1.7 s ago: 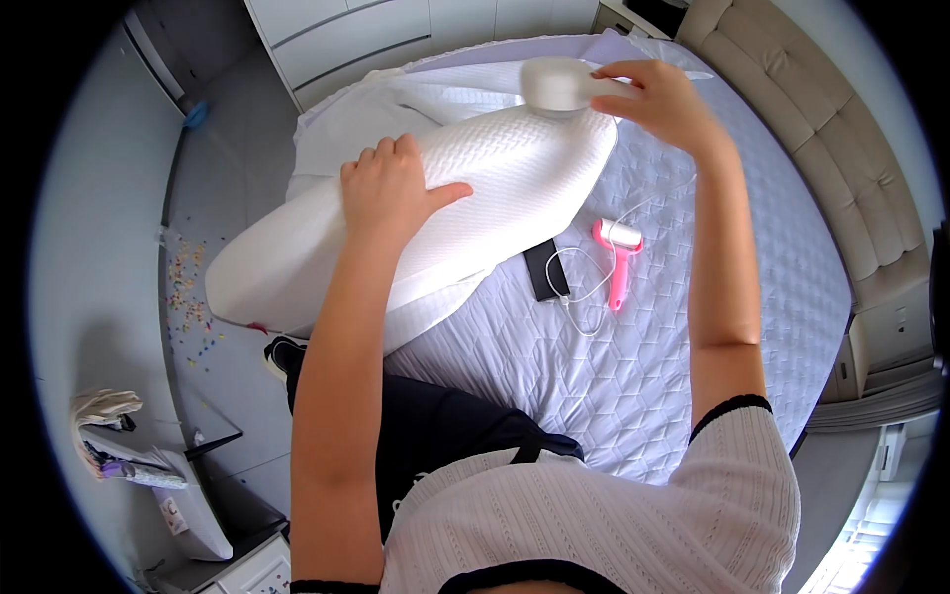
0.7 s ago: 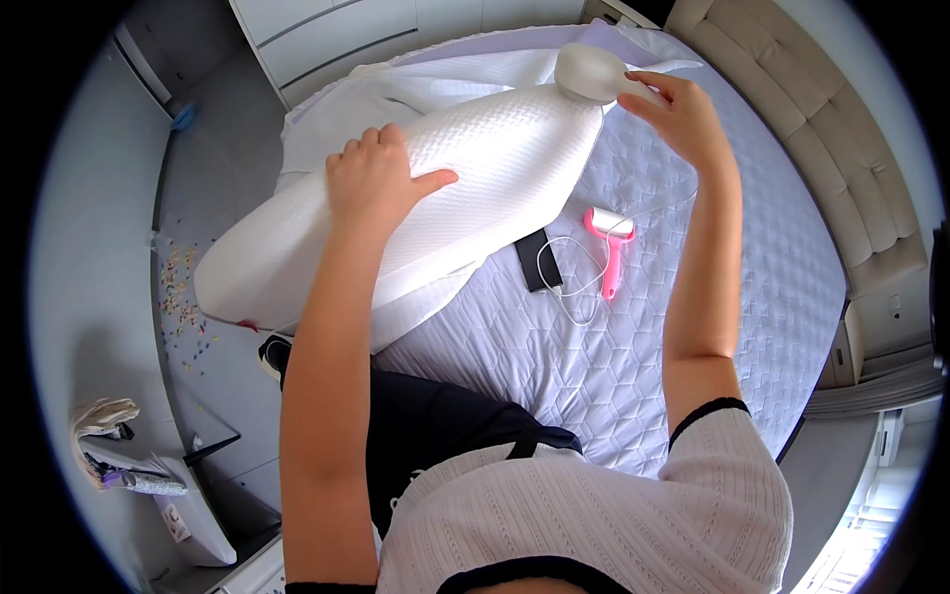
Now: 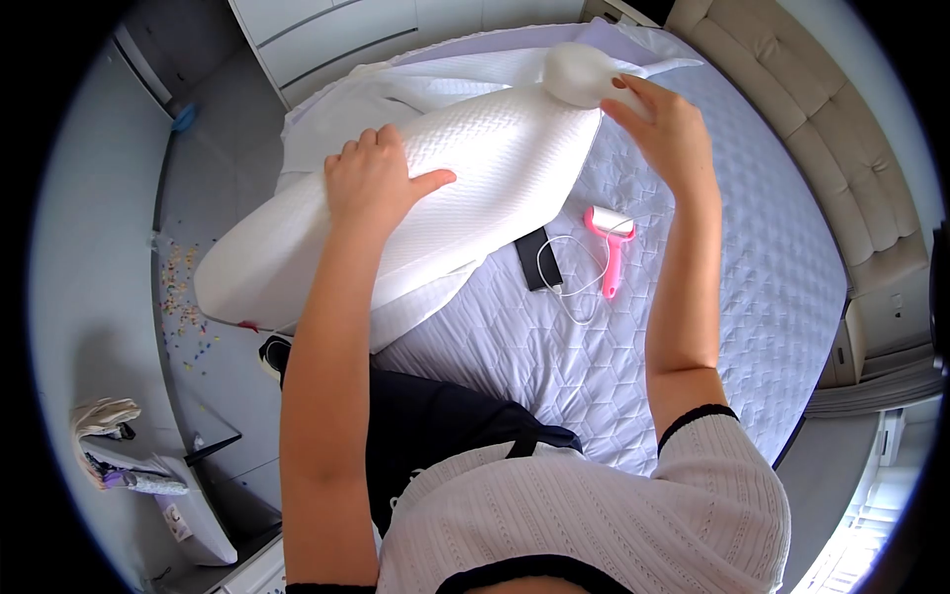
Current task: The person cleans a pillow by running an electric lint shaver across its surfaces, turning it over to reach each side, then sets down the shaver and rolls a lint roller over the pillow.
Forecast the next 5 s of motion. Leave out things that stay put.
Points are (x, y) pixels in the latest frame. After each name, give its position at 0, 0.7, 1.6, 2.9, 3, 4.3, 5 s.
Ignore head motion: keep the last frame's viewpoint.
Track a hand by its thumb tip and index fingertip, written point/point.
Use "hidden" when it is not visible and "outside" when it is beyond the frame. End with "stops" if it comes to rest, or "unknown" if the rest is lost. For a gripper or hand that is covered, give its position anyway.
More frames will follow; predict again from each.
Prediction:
white quilted pillow: (413, 211) (411, 212) (409, 211) (430, 201) (430, 201) (425, 215) (435, 201)
white electric lint shaver: (591, 80) (602, 100) (567, 137) (609, 136) (606, 141) (479, 179) (568, 191)
white charging cable: (573, 273) (573, 274) (567, 273) (560, 260) (559, 260) (594, 258) (597, 279)
right hand: (602, 105)/(614, 84) (601, 137)/(623, 111) (562, 187)/(593, 144) (582, 169)/(606, 153) (581, 173)/(606, 158) (493, 220)/(522, 170) (550, 217)/(572, 203)

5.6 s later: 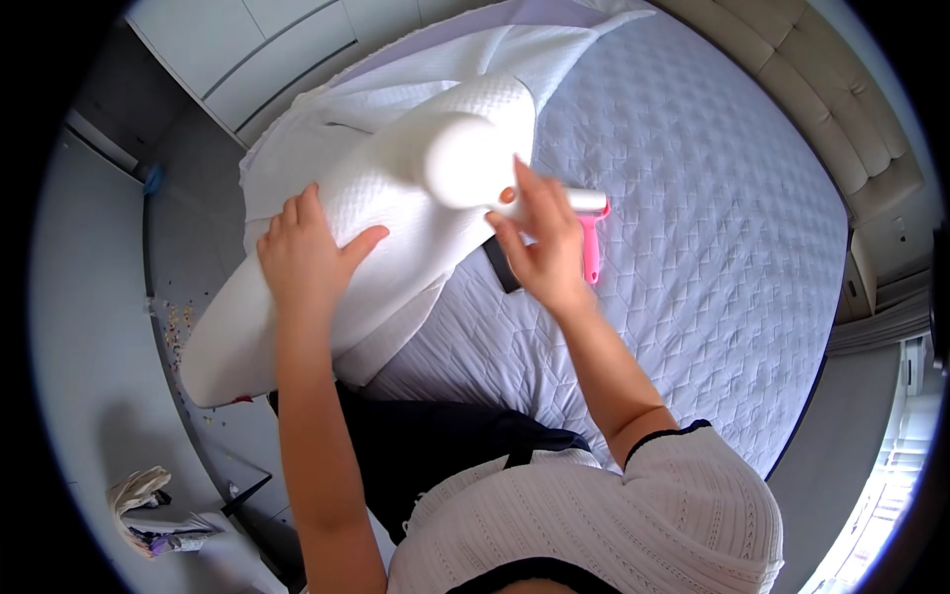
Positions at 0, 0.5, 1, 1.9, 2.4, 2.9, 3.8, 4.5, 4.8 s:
white quilted pillow: (371, 245) (377, 247) (397, 264) (403, 255) (400, 241) (402, 253) (399, 274) stops
white electric lint shaver: (481, 172) (585, 110) (553, 103) (582, 109) (580, 102) (563, 102) (540, 116) (451, 153) (550, 111)
white charging cable: (554, 275) (540, 275) (554, 267) (557, 257) (555, 253) (557, 259) (542, 272) (523, 273) (532, 275)
left hand: (377, 233)/(312, 189) (401, 276)/(326, 220) (409, 308)/(339, 244) (398, 297)/(333, 236) (403, 285)/(328, 225) (406, 298)/(338, 238) (408, 317)/(346, 253) stops
right hand: (496, 213)/(517, 158) (626, 136)/(620, 105) (577, 91)/(584, 103) (624, 109)/(594, 106) (622, 112)/(593, 95) (600, 99)/(579, 98) (580, 107)/(566, 101) (486, 130)/(478, 127) (584, 102)/(573, 97)

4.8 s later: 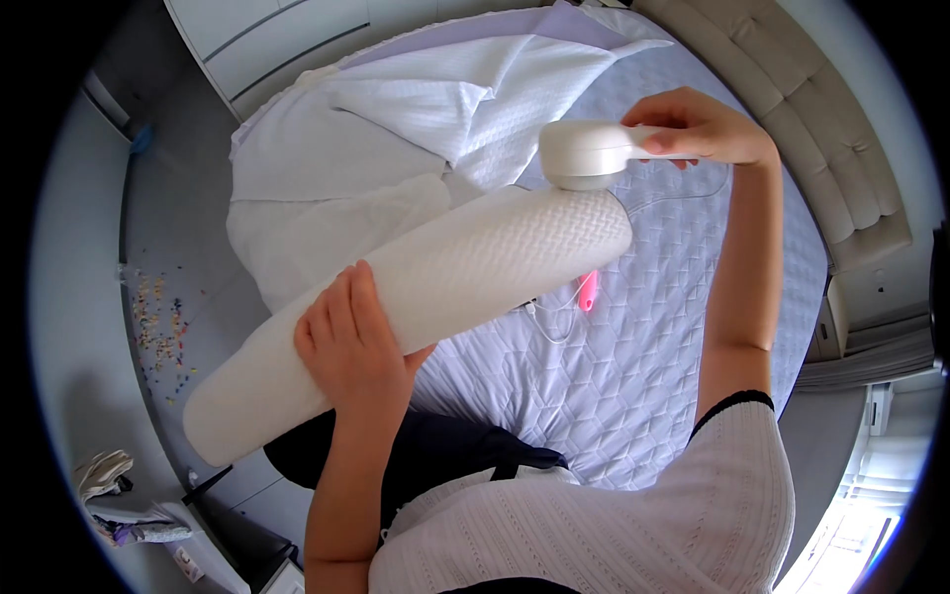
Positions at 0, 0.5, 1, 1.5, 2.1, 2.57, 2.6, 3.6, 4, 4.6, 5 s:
white quilted pillow: (410, 297) (402, 299) (392, 305) (380, 287) (375, 268) (368, 267) (367, 264) (331, 237) stops
white electric lint shaver: (601, 150) (581, 145) (554, 148) (441, 160) (568, 112) (520, 105) (532, 101) (381, 70) (324, 94) (306, 104) (318, 100)
white charging cable: (557, 313) (555, 311) (544, 317) (520, 308) (532, 296) (527, 308) (527, 307) (503, 295) (486, 298) (477, 303) (473, 306)
left hand: (417, 332)/(365, 263) (422, 325)/(360, 261) (423, 326)/(358, 262) (421, 305)/(337, 236) (416, 284)/(327, 207) (408, 266)/(317, 188) (406, 262)/(316, 185) (251, 253)/(223, 191) (197, 297)/(172, 251) stops
right hand: (642, 151)/(623, 138) (627, 157)/(607, 127) (598, 152)/(588, 132) (472, 148)/(480, 139) (607, 117)/(602, 109) (567, 123)/(565, 93) (577, 119)/(576, 90) (409, 72)/(434, 48) (344, 81)/(383, 63) (327, 90)/(354, 65) (353, 89)/(380, 60)

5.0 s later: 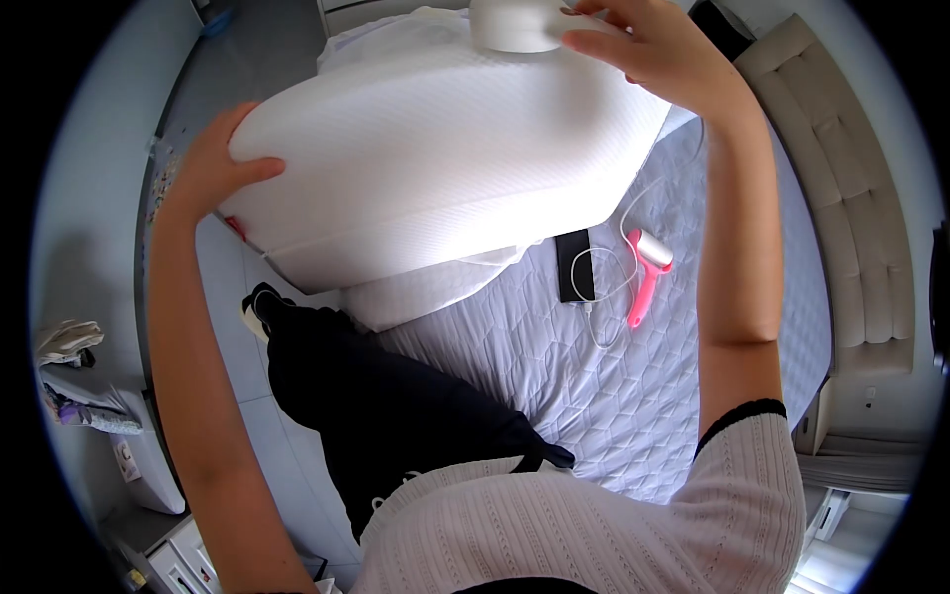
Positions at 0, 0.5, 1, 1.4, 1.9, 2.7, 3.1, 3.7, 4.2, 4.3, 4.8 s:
white quilted pillow: (442, 163) (441, 159) (439, 162) (405, 161) (428, 175) (428, 191) (454, 186) (466, 188) stops
white electric lint shaver: (534, 24) (539, 14) (522, 18) (535, 19) (585, 56) (498, 178) (515, 200) (661, 296) (695, 329) (664, 329) (637, 351)
white charging cable: (606, 281) (605, 280) (603, 275) (596, 279) (600, 288) (591, 286) (601, 292) (607, 298) (622, 320) (609, 308) (604, 303)
left hand: (276, 169)/(260, 111) (270, 177)/(257, 118) (272, 179)/(262, 118) (250, 172)/(230, 113) (277, 124)/(249, 93) (277, 171)/(254, 144) (272, 189)/(248, 163) (263, 207)/(242, 183) (256, 216)/(237, 193) (258, 218)/(235, 195) (263, 169)/(242, 152)
right hand: (588, 34)/(604, 24) (564, 17)/(583, 10) (556, 24)/(577, 12) (565, 35)/(583, 24) (611, 96)/(624, 73) (472, 227)/(499, 202) (532, 227)/(508, 232) (641, 317)/(641, 305) (695, 358)/(667, 344) (648, 362)/(636, 346) (647, 303)/(655, 300)

